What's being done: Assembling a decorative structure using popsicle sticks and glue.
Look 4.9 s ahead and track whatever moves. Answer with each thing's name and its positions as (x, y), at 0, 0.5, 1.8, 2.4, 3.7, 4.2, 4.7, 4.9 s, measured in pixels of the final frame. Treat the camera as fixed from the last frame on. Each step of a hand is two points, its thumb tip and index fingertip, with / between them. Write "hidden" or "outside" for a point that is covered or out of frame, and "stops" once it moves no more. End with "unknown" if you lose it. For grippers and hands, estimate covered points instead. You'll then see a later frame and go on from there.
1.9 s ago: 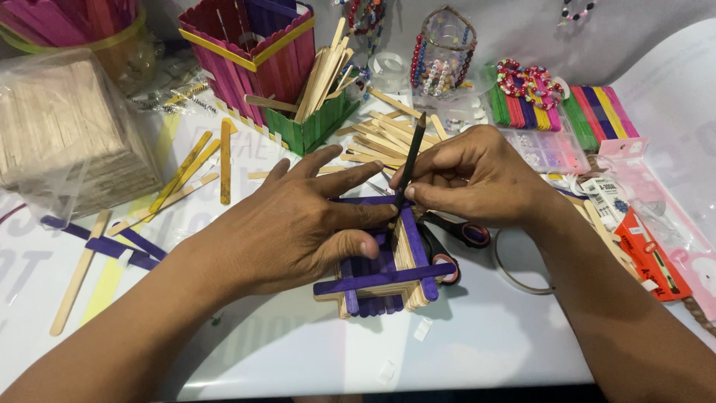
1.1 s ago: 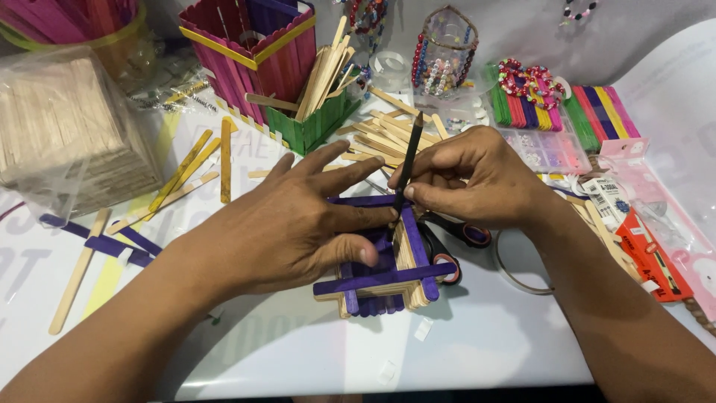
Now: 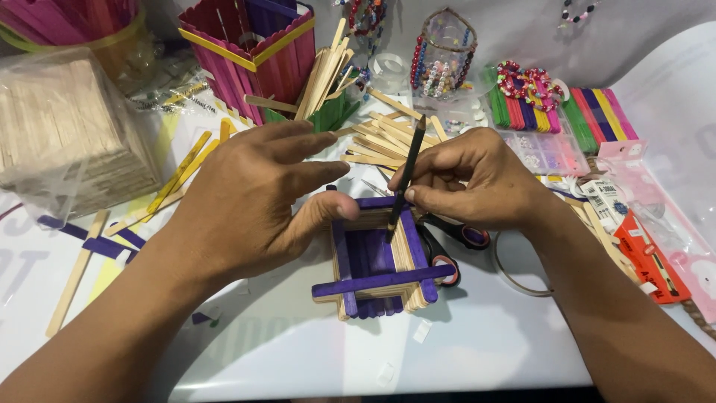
purple and natural popsicle stick box: (380, 260) (380, 260) (390, 195) (391, 190) (371, 290) stops
dark pencil: (407, 175) (408, 177) (446, 137) (442, 137) (428, 170) (360, 218) (329, 251) (329, 251)
left hand: (357, 209)/(347, 170) (355, 206)/(342, 175) (315, 254)/(329, 147) (337, 246)/(332, 148) (296, 224)/(343, 149) (331, 251)/(332, 200) (305, 264)/(326, 196) (269, 233)/(308, 183)
right hand: (407, 194)/(395, 186) (406, 203)/(394, 188) (418, 166)/(427, 143) (419, 160)/(426, 143) (411, 194)/(405, 178) (381, 235)/(375, 212) (388, 216)/(384, 196) (402, 197)/(399, 177)

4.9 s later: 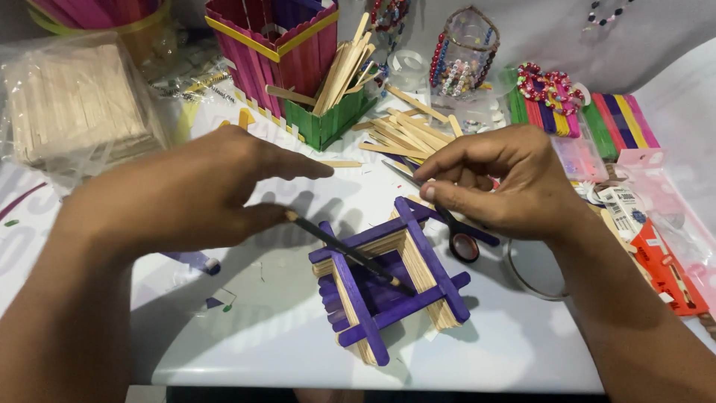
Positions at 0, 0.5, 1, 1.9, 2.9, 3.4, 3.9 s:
purple and natural popsicle stick box: (387, 284) (387, 284) (387, 284) (399, 221) (372, 146) (380, 142) (384, 134)
dark pencil: (345, 249) (374, 218) (412, 197) (553, 79) (422, 239) (344, 254) (344, 254)
left hand: (287, 224)/(326, 177) (364, 210)/(367, 196) (301, 284)/(340, 218) (324, 226)/(333, 199) (351, 168)/(311, 144) (356, 182)/(315, 144) (379, 221)/(348, 168)
right hand: (420, 194)/(419, 175) (417, 206)/(413, 188) (399, 221)/(415, 217) (535, 68)/(539, 89) (416, 195)/(421, 205) (483, 120)/(470, 144) (453, 157)/(433, 175)

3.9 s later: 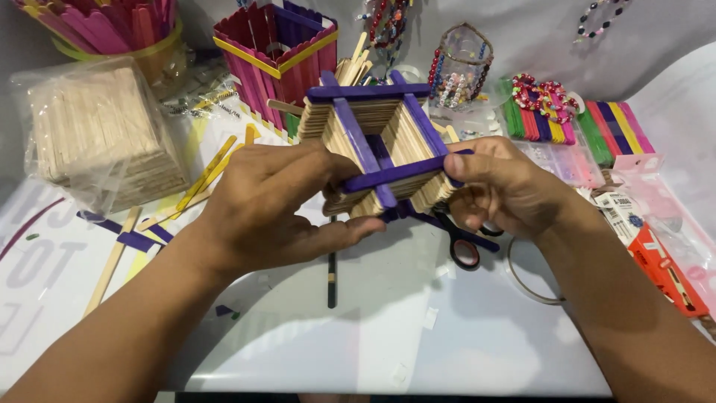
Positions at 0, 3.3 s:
purple and natural popsicle stick box: (383, 148) (389, 264)
right hand: (450, 167)/(432, 184) (500, 161)/(494, 132)

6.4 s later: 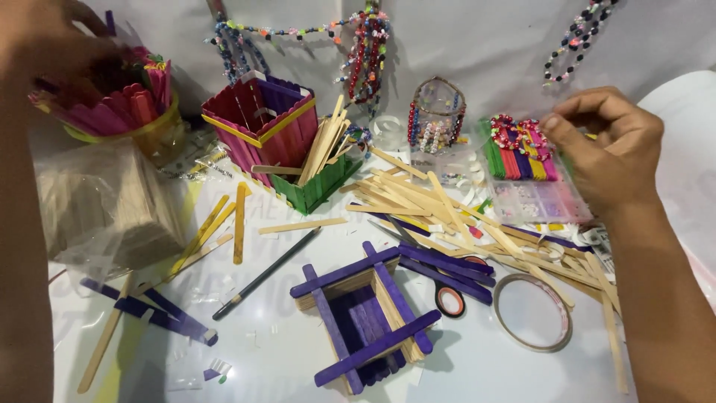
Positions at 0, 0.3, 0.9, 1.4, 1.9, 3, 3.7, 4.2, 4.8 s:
purple popsicle stick: hidden hidden hidden (116, 3) (369, 166) (386, 244) (373, 226) stops
purple popsicle stick: hidden hidden hidden hidden (441, 256) (421, 277) (416, 254) (406, 244) (404, 255)
right hand: (544, 119)/(556, 113) (525, 134)/(533, 126) (525, 135)/(529, 135) (537, 125)/(534, 120) (434, 262)/(431, 236) (424, 277)/(418, 271) (425, 262)/(413, 248) (415, 261)/(411, 238) (417, 261)/(408, 244)

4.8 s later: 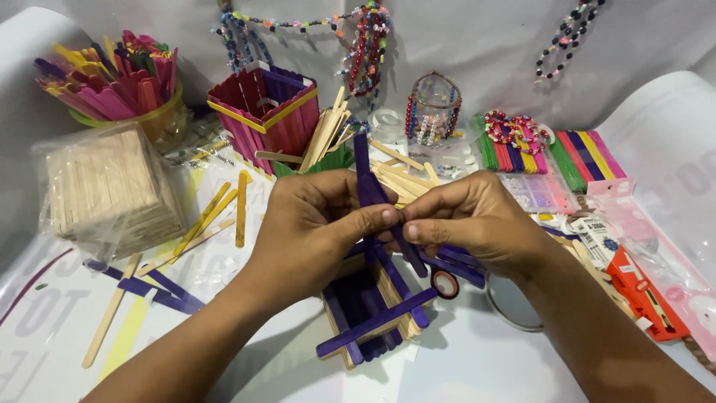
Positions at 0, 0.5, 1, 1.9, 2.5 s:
purple popsicle stick: (366, 198) (371, 196) (362, 190) (362, 194) (419, 207)
purple popsicle stick: (395, 224) (397, 228) (398, 212) (436, 230) (436, 230)
left hand: (394, 212)/(389, 214) (396, 216)/(396, 191) (387, 209)/(392, 189) (390, 204)/(382, 194) (368, 257)/(341, 218)
right hand: (408, 236)/(400, 220) (405, 250)/(404, 237) (409, 230)/(411, 217) (434, 226)/(430, 187) (481, 197)/(491, 139)

